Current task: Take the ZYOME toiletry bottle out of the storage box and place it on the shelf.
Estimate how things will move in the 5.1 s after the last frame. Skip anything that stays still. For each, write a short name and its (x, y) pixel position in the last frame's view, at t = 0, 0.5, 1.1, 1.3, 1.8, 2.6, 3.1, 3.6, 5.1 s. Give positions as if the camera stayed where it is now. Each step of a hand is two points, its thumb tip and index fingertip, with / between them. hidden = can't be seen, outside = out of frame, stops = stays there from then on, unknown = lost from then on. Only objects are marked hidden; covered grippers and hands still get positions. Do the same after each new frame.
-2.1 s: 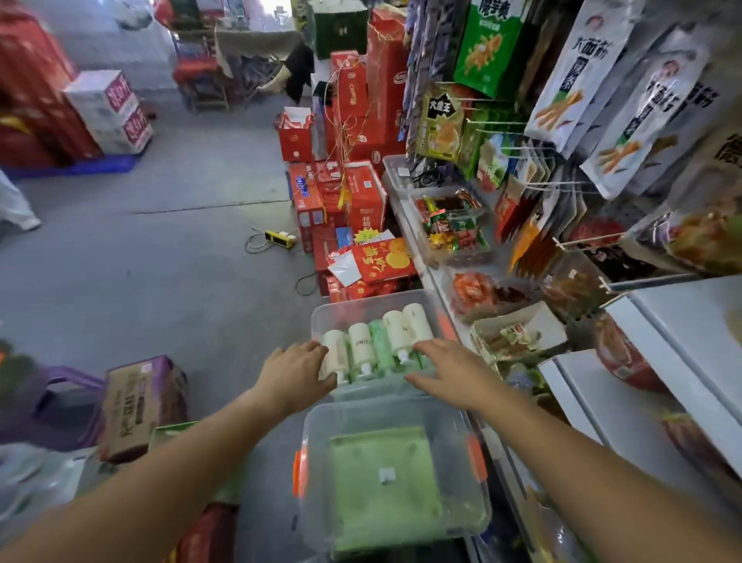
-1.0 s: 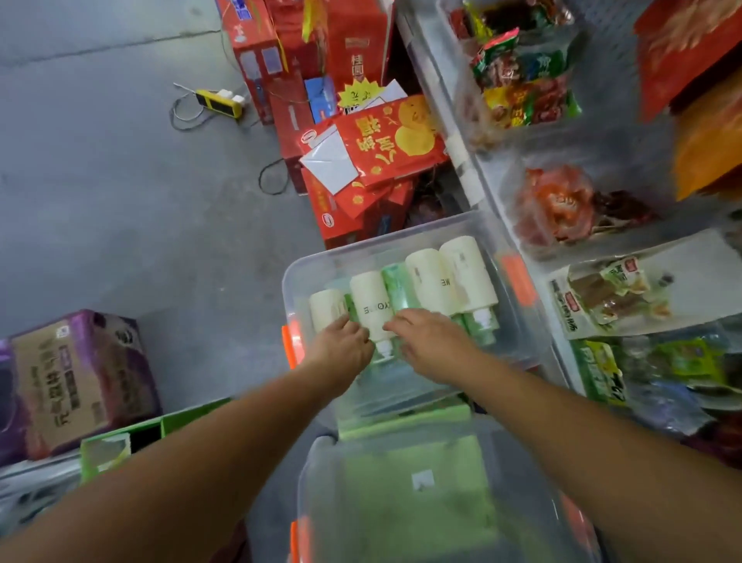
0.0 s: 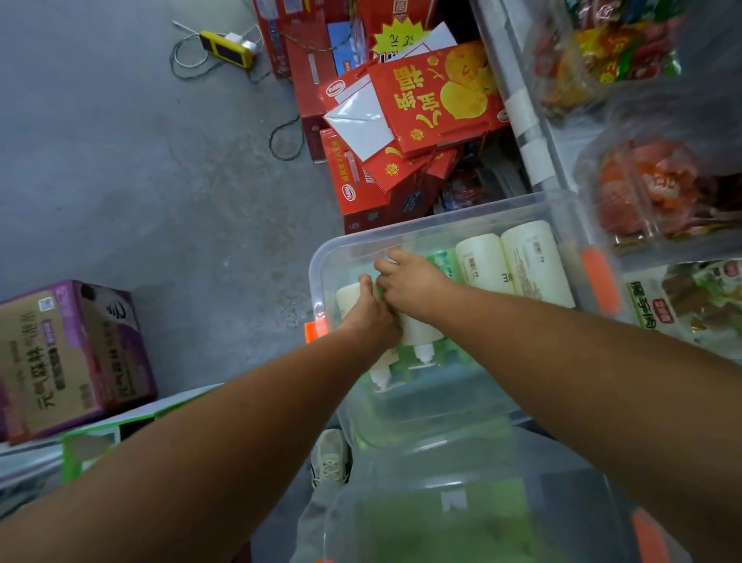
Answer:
cream ZYOME pump bottle: (364, 325) (390, 356) (609, 333) hidden hidden hidden hidden hidden hidden
cream ZYOME pump bottle: (416, 318) (441, 328) (733, 316) outside hidden hidden hidden hidden hidden
left hand: (382, 324)/(389, 299) (366, 359)/(414, 331) (725, 450)/(630, 260) unknown
right hand: (410, 309)/(387, 292) (472, 306)/(438, 290) outside outside unknown

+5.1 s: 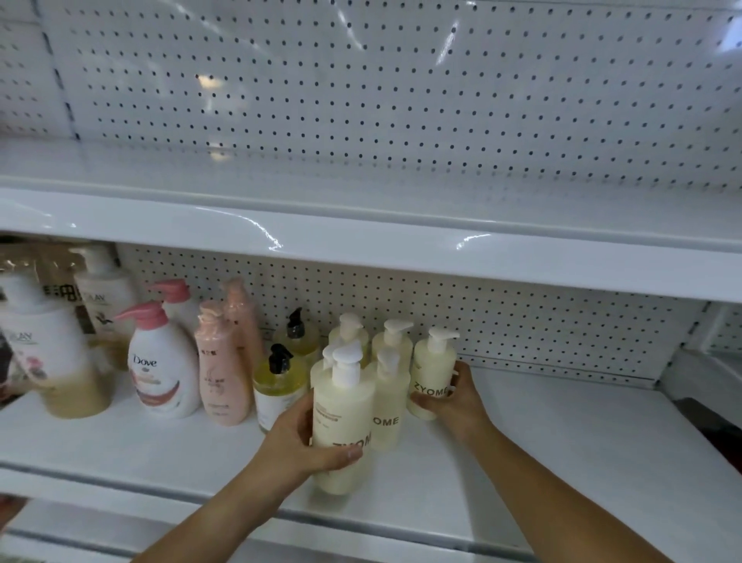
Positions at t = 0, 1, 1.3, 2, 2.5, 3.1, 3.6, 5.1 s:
cream ZYOME pump bottle: (343, 424) (439, 426) (446, 412) (431, 405) (430, 405) (436, 415) (436, 415) hidden
cream ZYOME pump bottle: (432, 374) (432, 352) (432, 352) (432, 352) (432, 352) (432, 352) (432, 352) hidden
left hand: (363, 461)/(349, 396) (464, 470)/(443, 405) (419, 386)/(410, 332) (394, 390)/(402, 345) (392, 393)/(404, 343) (365, 427)/(348, 385) outside outside
right hand: (409, 396)/(441, 362) (419, 476)/(439, 407) (424, 446)/(452, 394) (409, 437)/(434, 394) (409, 440)/(432, 402) (461, 435)/(465, 411) outside/(155, 537) outside

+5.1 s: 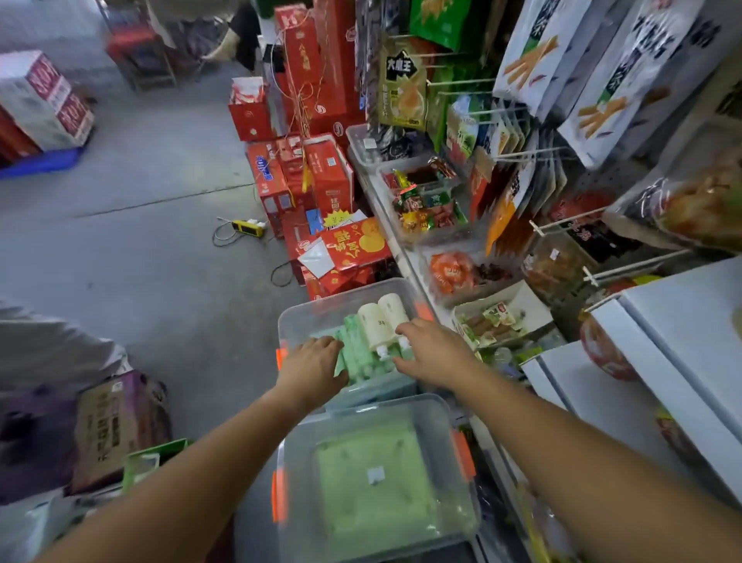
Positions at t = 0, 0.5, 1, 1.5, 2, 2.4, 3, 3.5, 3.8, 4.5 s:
cream ZYOME pump bottle: (376, 327) (376, 327) (376, 327) (374, 325) (373, 322) (366, 325) (357, 320) (330, 320) (322, 296) (335, 186)
cream ZYOME pump bottle: (395, 317) (395, 317) (395, 317) (394, 313) (393, 315) (394, 320) (396, 315) (389, 314) (400, 291) (490, 176)
left hand: (348, 368)/(342, 340) (348, 354)/(351, 328) (363, 352)/(350, 330) (391, 345)/(357, 319) (388, 340)/(360, 321) (370, 344)/(353, 318) (359, 324)/(342, 319) (332, 315)/(314, 296) (322, 287)/(303, 268) (327, 149)/(319, 114)
right hand: (395, 354)/(398, 329) (394, 341)/(394, 324) (392, 331)/(409, 312) (385, 327)/(408, 324) (383, 328)/(405, 324) (381, 334)/(404, 331) (386, 322)/(404, 315) (383, 323)/(409, 298) (395, 294)/(418, 261) (518, 142)/(622, 30)

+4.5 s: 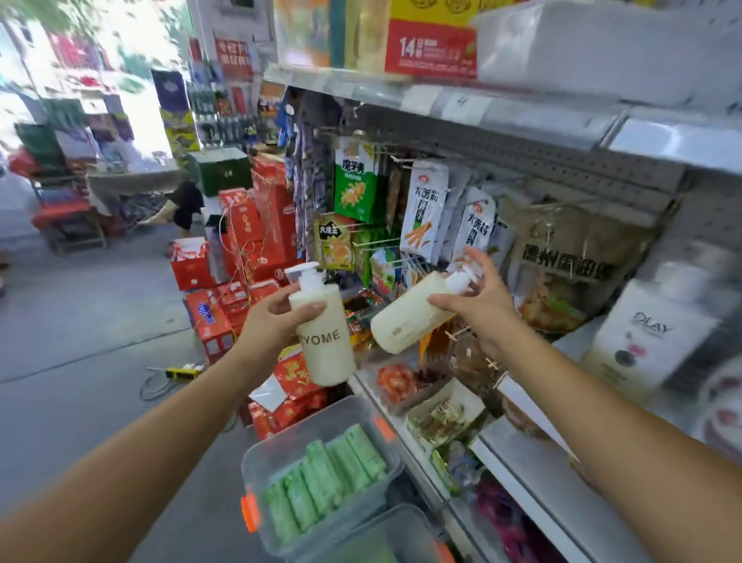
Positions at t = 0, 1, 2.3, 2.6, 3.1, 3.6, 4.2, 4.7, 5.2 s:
cream ZYOME pump bottle: (322, 330) outside hidden hidden hidden hidden hidden hidden hidden
cream ZYOME pump bottle: (415, 312) outside hidden hidden hidden hidden hidden hidden hidden
left hand: (320, 309)/(314, 291) outside unknown
right hand: (426, 296)/(457, 245) outside unknown

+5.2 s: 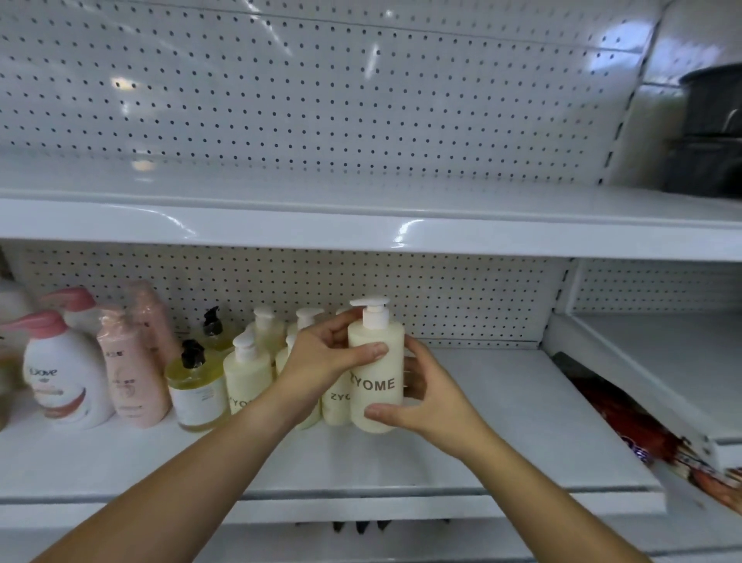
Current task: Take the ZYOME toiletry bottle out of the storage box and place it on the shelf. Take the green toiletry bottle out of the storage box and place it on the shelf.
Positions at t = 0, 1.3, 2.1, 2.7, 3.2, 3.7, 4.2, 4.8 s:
cream ZYOME pump bottle: (376, 371) (383, 382) (382, 380) (387, 401) (387, 401) hidden hidden hidden
left hand: (383, 351)/(375, 315) (340, 362)/(354, 336) (343, 363)/(355, 343) (275, 392)/(249, 367) outside unknown
right hand: (368, 412)/(387, 337) (366, 409)/(388, 367) (380, 413)/(393, 364) (329, 362)/(328, 325) outside unknown

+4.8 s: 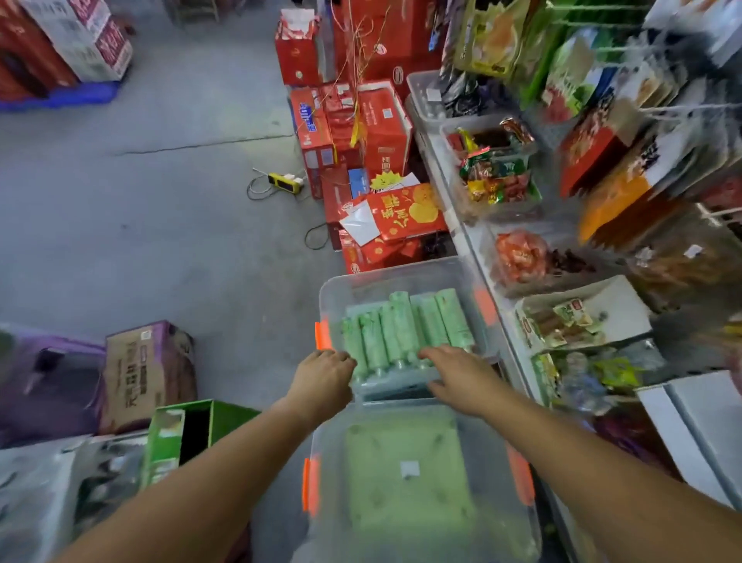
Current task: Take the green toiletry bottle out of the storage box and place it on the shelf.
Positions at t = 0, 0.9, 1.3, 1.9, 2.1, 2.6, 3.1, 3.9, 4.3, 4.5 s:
green toiletry bottle: (354, 347) (354, 347) (351, 339) (353, 343) (353, 346) (381, 338) (365, 326) (435, 77) hidden hidden
green toiletry bottle: (406, 326) (406, 326) (407, 325) (412, 323) (405, 331) (418, 318) (458, 309) outside hidden hidden
left hand: (335, 417)/(338, 394) (359, 354)/(364, 354) (356, 351)/(359, 356) (361, 345)/(352, 359) (357, 351)/(360, 352) (372, 354)/(377, 322) (379, 338)/(372, 308) (511, 60)/outside unknown
right hand: (431, 380)/(419, 351) (414, 326)/(388, 317) (413, 330)/(394, 325) (425, 331)/(409, 328) (415, 331)/(401, 327) (411, 332)/(422, 306) (446, 315)/(455, 297) outside unknown

